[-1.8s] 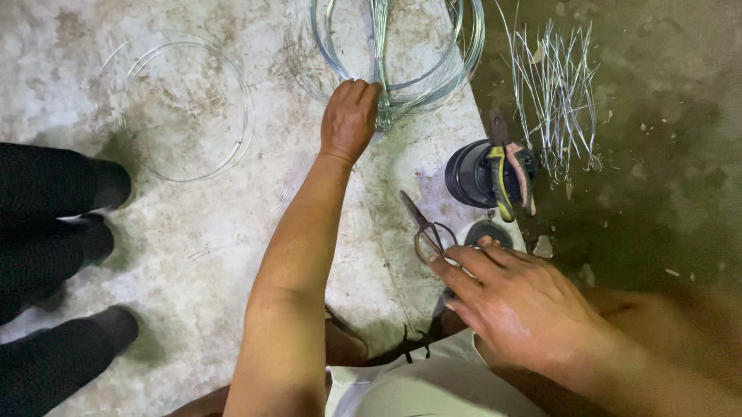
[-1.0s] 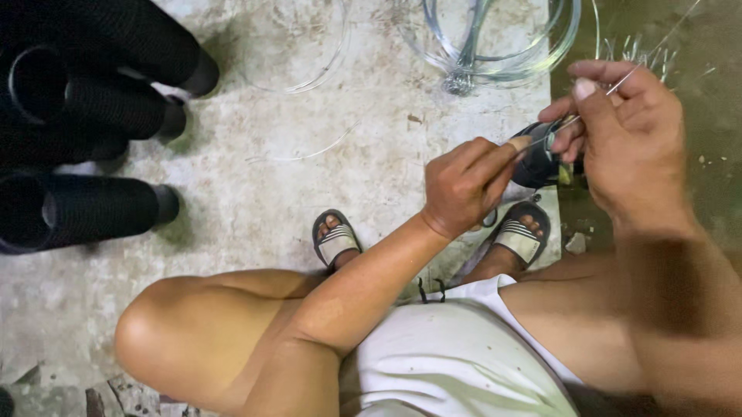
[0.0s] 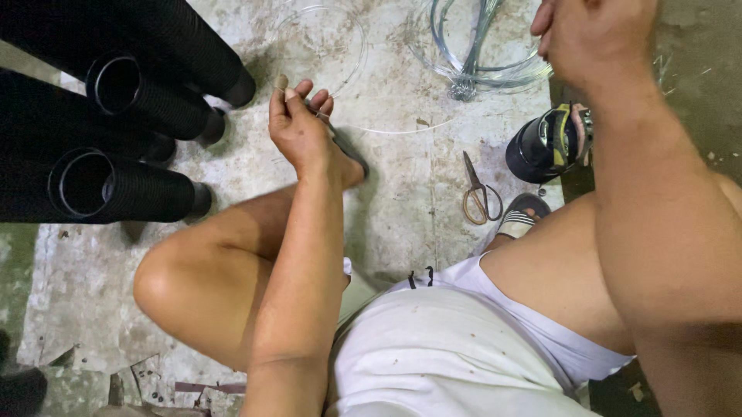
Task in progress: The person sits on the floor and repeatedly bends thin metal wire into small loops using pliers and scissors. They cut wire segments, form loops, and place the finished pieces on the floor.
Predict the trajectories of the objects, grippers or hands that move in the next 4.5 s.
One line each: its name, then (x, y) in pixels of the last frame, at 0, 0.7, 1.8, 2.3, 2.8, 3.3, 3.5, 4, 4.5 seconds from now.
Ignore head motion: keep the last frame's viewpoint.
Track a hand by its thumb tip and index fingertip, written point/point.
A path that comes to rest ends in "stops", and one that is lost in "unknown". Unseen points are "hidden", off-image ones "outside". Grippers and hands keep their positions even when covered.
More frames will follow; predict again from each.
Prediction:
long thin wire strand: (417, 129) (413, 190) (420, 54) (408, 38) (399, 81) (375, 44) (386, 44) (389, 44) (406, 18)
left hand: (290, 90)/(283, 76) (367, 52)/(379, 47) (416, 55)/(423, 56) (397, 42)/(408, 42) (366, 26)/(380, 24) (261, 21)/(272, 28) (250, 24)/(265, 32) (258, 25)/(270, 33) (315, 21)/(288, 13)
right hand: outside/(541, 25) (445, 135)/(436, 136) (426, 53)/(425, 8) (418, 81)/(420, 46) (418, 98)/(419, 101) (463, 48)/(473, 39) (475, 50)/(485, 38) (481, 54)/(486, 44) (488, 41)/(489, 43)

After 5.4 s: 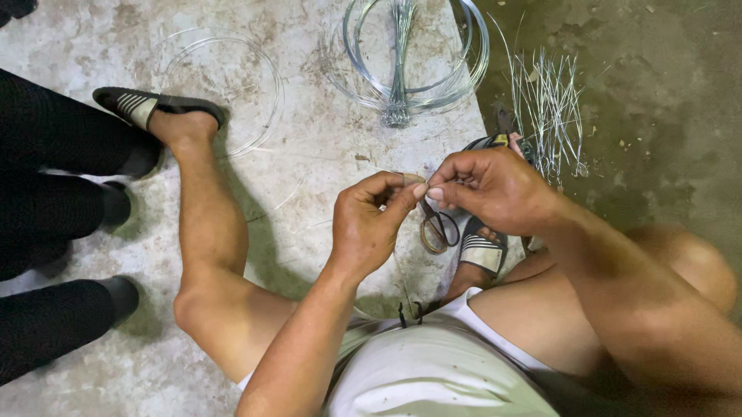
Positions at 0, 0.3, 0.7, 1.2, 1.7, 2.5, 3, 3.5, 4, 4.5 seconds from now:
long thin wire strand: (388, 173) (380, 170) (351, 166) (399, 164) (347, 137) (375, 167) (338, 158) (379, 164) (385, 171) (423, 194)
left hand: (421, 190)/(421, 185) (417, 187)/(416, 181) (418, 190)/(413, 188) (419, 190)/(413, 193) (415, 192)/(412, 214) (407, 210)/(408, 227) (407, 212)/(402, 217) (411, 209)/(409, 223) (396, 194)/(397, 196) (415, 205)/(416, 189)
right hand: (437, 193)/(429, 193) (442, 188)/(430, 186) (440, 194)/(433, 192) (433, 198)/(432, 194) (432, 212)/(430, 202) (431, 224)/(430, 214) (428, 215)/(421, 214) (423, 215)/(424, 210) (423, 197)/(421, 192) (436, 188)/(433, 195)

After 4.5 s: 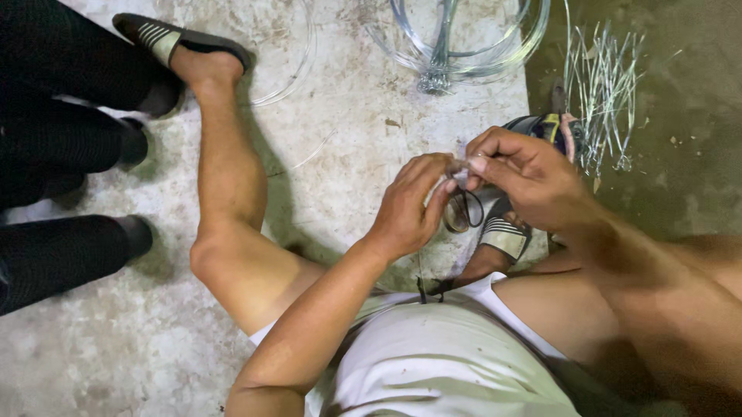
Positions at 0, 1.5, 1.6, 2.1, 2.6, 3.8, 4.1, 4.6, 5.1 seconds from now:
long thin wire strand: (461, 169) (541, 147) (529, 138) (508, 108) (492, 138) (487, 147) (488, 149) (489, 149) (487, 157)
short thin wire piece: (301, 163) hidden hidden (365, 100) (478, 151) (483, 165) stops
left hand: (451, 180)/(455, 163) (326, 149)/(324, 147) (327, 146)/(323, 145) (362, 103)/(362, 98) (472, 152)/(468, 147) (479, 161)/(474, 152) (479, 167)/(482, 149) (474, 171)/(473, 156) (468, 179)/(468, 164)
right hand: (476, 164)/(471, 172) (631, 133)/(617, 144) (626, 123)/(611, 136) (551, 86)/(549, 84) (522, 112)/(515, 108) (514, 140)/(502, 132) (515, 137)/(508, 131) (518, 134)/(514, 126) (518, 140)/(514, 138)

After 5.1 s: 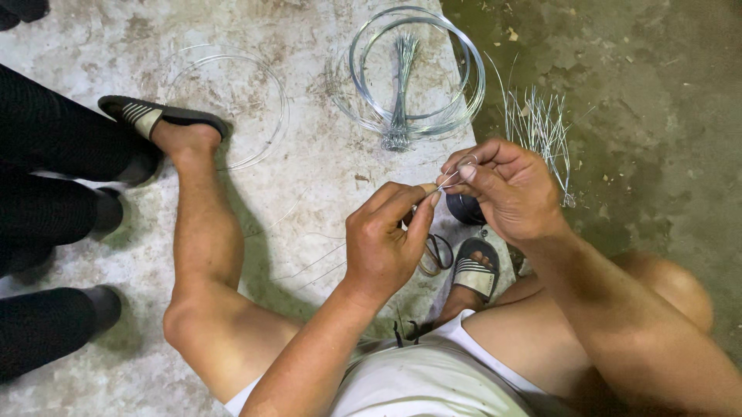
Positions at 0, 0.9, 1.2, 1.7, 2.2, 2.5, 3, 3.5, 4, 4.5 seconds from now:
long thin wire strand: (446, 182) (435, 191) (433, 191) (421, 202) (439, 223) (450, 230) (416, 198) (420, 204) (435, 228) (416, 201)
short thin wire piece: (441, 186) (429, 194) (427, 193) (418, 204) (435, 223) (442, 231) (410, 199) (415, 205) (428, 230) (410, 202)
left hand: (432, 199)/(431, 187) (421, 204)/(423, 202) (420, 203)/(423, 200) (414, 206)/(413, 197) (426, 232)/(428, 223) (431, 242)/(435, 228) (404, 205)/(404, 198) (412, 215)/(414, 204) (416, 236)/(420, 229) (401, 210)/(403, 199)
right hand: (470, 169)/(466, 167) (461, 195)/(459, 187) (444, 193)/(448, 186) (438, 216)/(427, 207) (443, 214)/(437, 218) (454, 221)/(446, 222) (434, 207)/(433, 207) (431, 212)/(435, 205) (432, 224)/(432, 227) (423, 212)/(419, 211)

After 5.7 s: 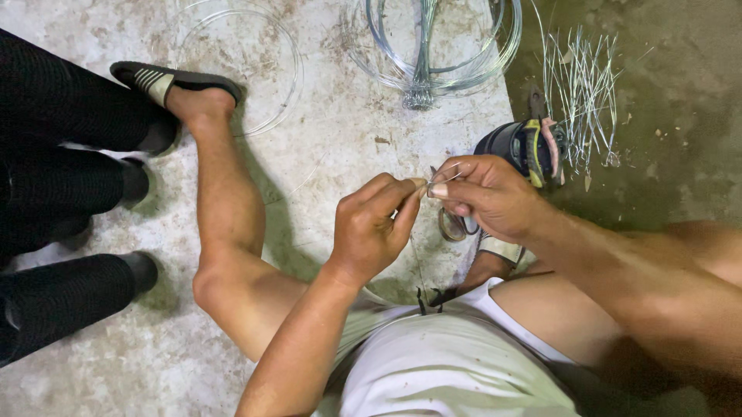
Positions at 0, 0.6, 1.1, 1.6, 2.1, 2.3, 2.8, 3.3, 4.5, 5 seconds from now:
long thin wire strand: (434, 182) (423, 188) (433, 200) (446, 210) (449, 218) (443, 211) (439, 216) (440, 220) (437, 217) (446, 208)
short thin wire piece: (427, 185) (419, 190) (429, 201) (442, 212) (444, 219) (437, 213) (435, 217) (438, 224) (432, 218) (439, 211)
left hand: (417, 192)/(420, 185) (413, 197)/(415, 187) (420, 210)/(418, 207) (429, 229)/(431, 221) (425, 241)/(431, 236) (416, 232)/(421, 227) (415, 238)/(421, 233) (424, 256)/(431, 251) (423, 237)/(423, 228) (420, 222)/(419, 215)
right hand: (441, 192)/(437, 191) (458, 200)/(451, 174) (441, 205)/(441, 195) (452, 209)/(451, 217) (450, 214)/(449, 227) (464, 208)/(451, 195) (447, 223)/(447, 211) (458, 246)/(459, 250) (445, 224)/(449, 214) (473, 210)/(479, 210)

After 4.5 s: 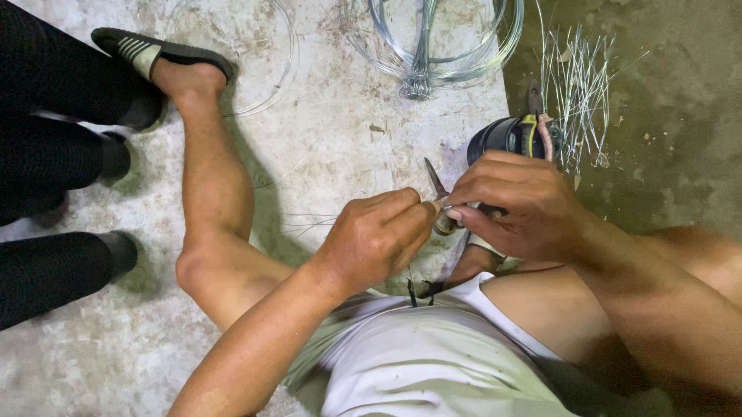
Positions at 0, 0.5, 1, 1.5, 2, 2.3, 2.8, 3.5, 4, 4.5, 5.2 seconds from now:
long thin wire strand: (444, 206) (453, 198) (456, 149) (401, 142) (416, 126) (397, 134) (366, 144) (382, 132) (381, 129) (381, 123) (382, 121)
short thin wire piece: (439, 207) (446, 200) (453, 146) (404, 150) (409, 147) (391, 150) (360, 156) (375, 146) (375, 143) (375, 139) (375, 132)
pliers with yellow and pink handles: (536, 124) (536, 124) (536, 124) (536, 124) (532, 118) (527, 111) (386, 204) (362, 219) (360, 216) (365, 212) (369, 206)
left hand: (429, 226)/(430, 217) (426, 211)/(425, 204) (419, 172)/(413, 156) (408, 161)/(411, 161) (402, 169)/(400, 157) (383, 173)/(383, 163) (348, 181)/(348, 174) (355, 179)/(359, 175) (358, 171)/(367, 172) (353, 170)/(363, 174) (360, 180)/(345, 166)
right hand: (452, 214)/(456, 204) (479, 201)/(484, 201) (476, 164)/(466, 172) (477, 156)/(488, 139) (515, 165)/(557, 125) (528, 128)/(559, 117) (441, 215)/(425, 199) (436, 224)/(422, 209) (434, 223)/(426, 205) (437, 223)/(423, 208) (434, 216)/(430, 197)

